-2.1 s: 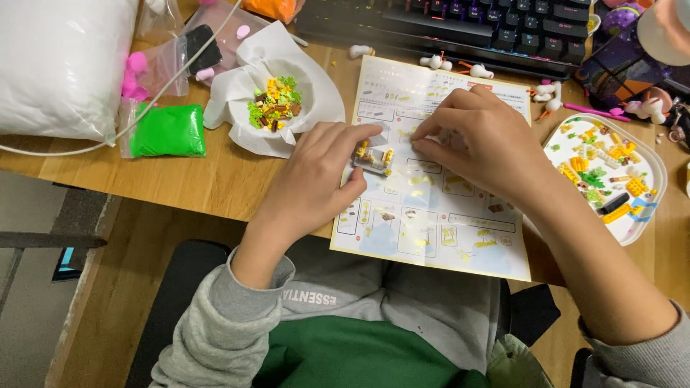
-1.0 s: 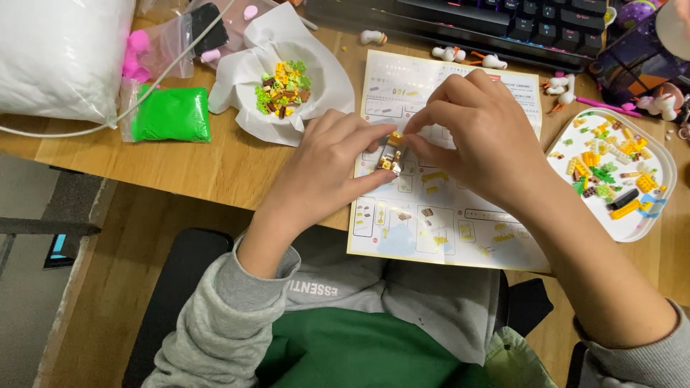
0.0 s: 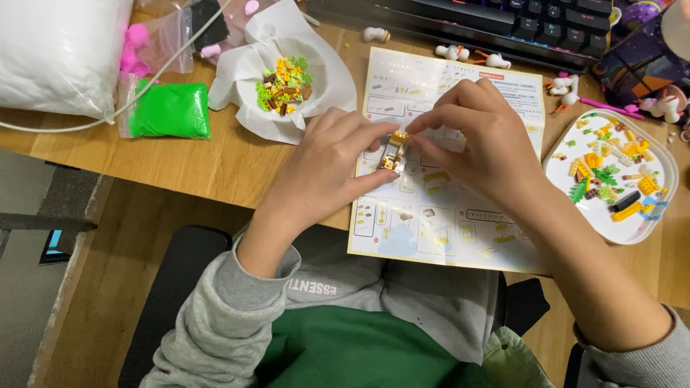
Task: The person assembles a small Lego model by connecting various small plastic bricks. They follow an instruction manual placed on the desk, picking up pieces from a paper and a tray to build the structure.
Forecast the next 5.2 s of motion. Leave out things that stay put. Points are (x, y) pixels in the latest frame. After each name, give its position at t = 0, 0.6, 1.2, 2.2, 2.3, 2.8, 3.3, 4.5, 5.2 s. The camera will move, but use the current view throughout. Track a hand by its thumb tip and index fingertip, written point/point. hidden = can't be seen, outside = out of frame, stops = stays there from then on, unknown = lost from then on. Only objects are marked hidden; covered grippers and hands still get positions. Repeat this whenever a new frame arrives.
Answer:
small grey and yellow Lego model: (394, 153) (393, 153) (394, 153) (393, 154) (393, 155) (388, 135) (392, 127) (396, 134) (395, 135)
left hand: (392, 177)/(397, 129) (392, 177)/(395, 130) (393, 177)/(394, 130) (390, 176)/(394, 135) (392, 176)/(394, 134) (369, 145)/(386, 103) (385, 146)/(389, 105) (383, 135)/(391, 114) (373, 151)/(387, 107)
right hand: (412, 137)/(411, 127) (414, 135)/(414, 128) (410, 138)/(410, 128) (408, 134)/(413, 135) (408, 138)/(411, 134) (462, 116)/(457, 130) (472, 116)/(453, 128) (410, 137)/(401, 117) (466, 179)/(453, 158)

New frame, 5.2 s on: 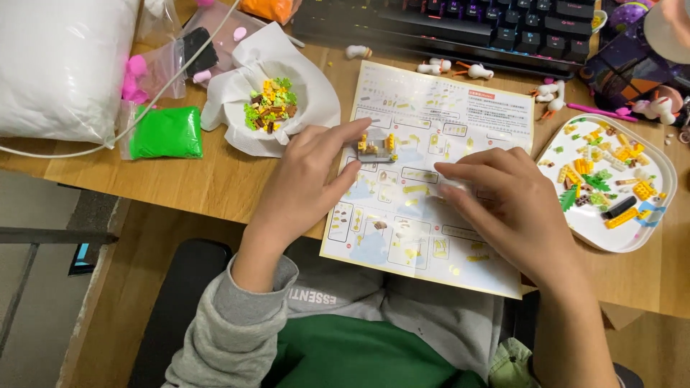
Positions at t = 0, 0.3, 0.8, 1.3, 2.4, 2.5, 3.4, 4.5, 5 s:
small grey and yellow Lego model: (376, 150) (379, 149) (434, 153) (424, 129) (418, 133) stops
left hand: (356, 166)/(367, 123) (360, 170)/(368, 128) (417, 172)/(440, 126) (411, 148)/(425, 111) (412, 142)/(419, 132) (407, 143)/(415, 134) (385, 134)/(386, 129) (580, 239)/(582, 227) (609, 220)/(601, 217)
right hand: (446, 191)/(435, 170) (468, 210)/(462, 185) (524, 236)/(515, 253) (661, 232)/(656, 218) (626, 225)/(620, 223) (642, 234)/(639, 232) (680, 203)/(666, 203) (684, 204)/(670, 200) (674, 184)/(672, 186)

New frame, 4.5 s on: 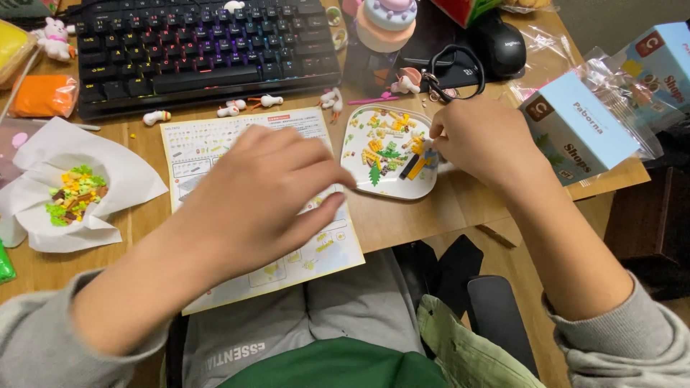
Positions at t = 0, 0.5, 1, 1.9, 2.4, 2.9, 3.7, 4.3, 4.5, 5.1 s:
white tray of Lego bricks: (390, 152) (391, 150) (392, 150) (397, 151) (399, 153) (401, 153) (404, 148) (401, 154) (400, 150) (396, 151)
left hand: (341, 199)/(344, 190) (408, 172)/(406, 172) (420, 163)/(417, 169) (416, 160)/(410, 165) (415, 159)/(408, 167) (419, 167)/(411, 163) (386, 121)/(375, 132) (362, 168)/(359, 165) (362, 150)/(358, 150) (365, 161)/(363, 158)
right hand: (442, 142)/(439, 142) (440, 130)/(441, 132) (445, 132)/(443, 131) (442, 150)/(450, 147) (445, 154)/(450, 149) (461, 142)/(452, 140) (452, 149)/(440, 145) (450, 180)/(428, 177) (439, 196)/(411, 185) (443, 186)/(420, 173)

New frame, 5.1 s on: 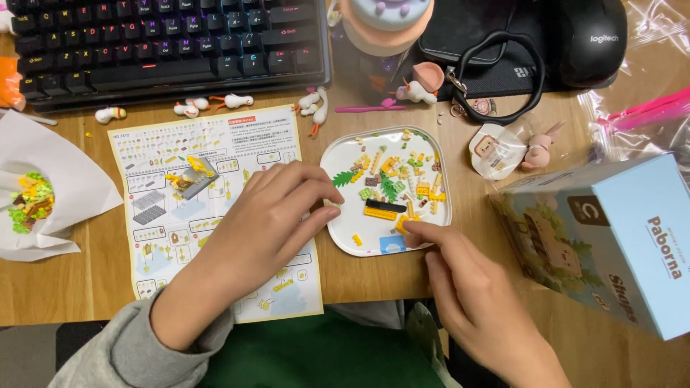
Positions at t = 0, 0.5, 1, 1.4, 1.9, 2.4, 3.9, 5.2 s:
tiny yellow and green Lego piece: hidden hidden hidden hidden hidden hidden (124, 241) (132, 311)
left hand: (333, 213)/(335, 202) (332, 226)/(332, 215) (328, 211)/(337, 200) (316, 204)/(320, 191) (318, 212)/(322, 201) (316, 213)/(322, 202) (120, 241)/(119, 232) (106, 331)/(85, 285)
right hand: (432, 258)/(409, 230) (383, 276)/(361, 235) (438, 258)/(423, 233) (386, 279)/(379, 267) (404, 261)/(396, 245) (368, 237)/(371, 234) (114, 250)/(132, 213) (150, 303)/(149, 288)

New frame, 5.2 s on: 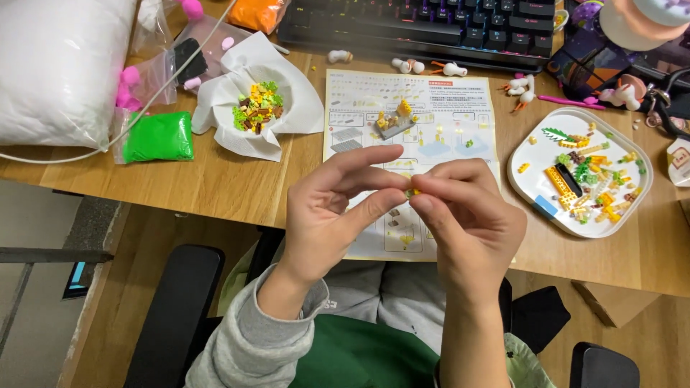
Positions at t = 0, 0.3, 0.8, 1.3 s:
left hand: (400, 200)/(395, 154) (397, 201)/(391, 158) (398, 201)/(390, 173) (397, 206)/(388, 178)
right hand: (415, 195)/(421, 180) (420, 199)/(424, 186) (416, 208)/(427, 199) (422, 208)/(425, 200)

